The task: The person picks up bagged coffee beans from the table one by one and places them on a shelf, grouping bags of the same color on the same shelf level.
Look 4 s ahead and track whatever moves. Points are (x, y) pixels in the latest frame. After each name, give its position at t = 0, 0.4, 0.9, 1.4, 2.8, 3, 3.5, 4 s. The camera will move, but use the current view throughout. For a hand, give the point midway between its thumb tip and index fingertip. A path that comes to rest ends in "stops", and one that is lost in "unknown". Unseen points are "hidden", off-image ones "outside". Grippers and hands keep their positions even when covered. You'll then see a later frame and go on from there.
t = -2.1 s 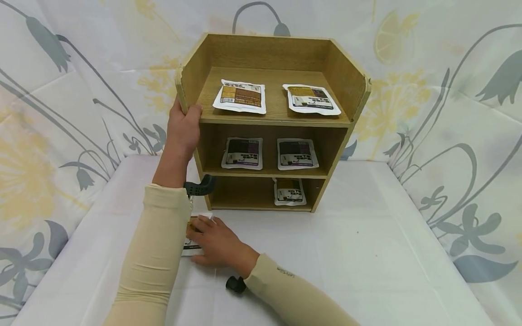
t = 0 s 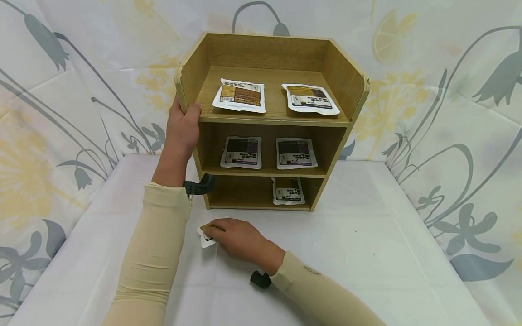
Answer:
white coffee bean bag with yellow label: (211, 235) (220, 227) (233, 215) (242, 208) (242, 195) (241, 192) stops
right hand: (213, 233) (224, 226) (234, 216) (242, 210) (240, 202) (239, 199) stops

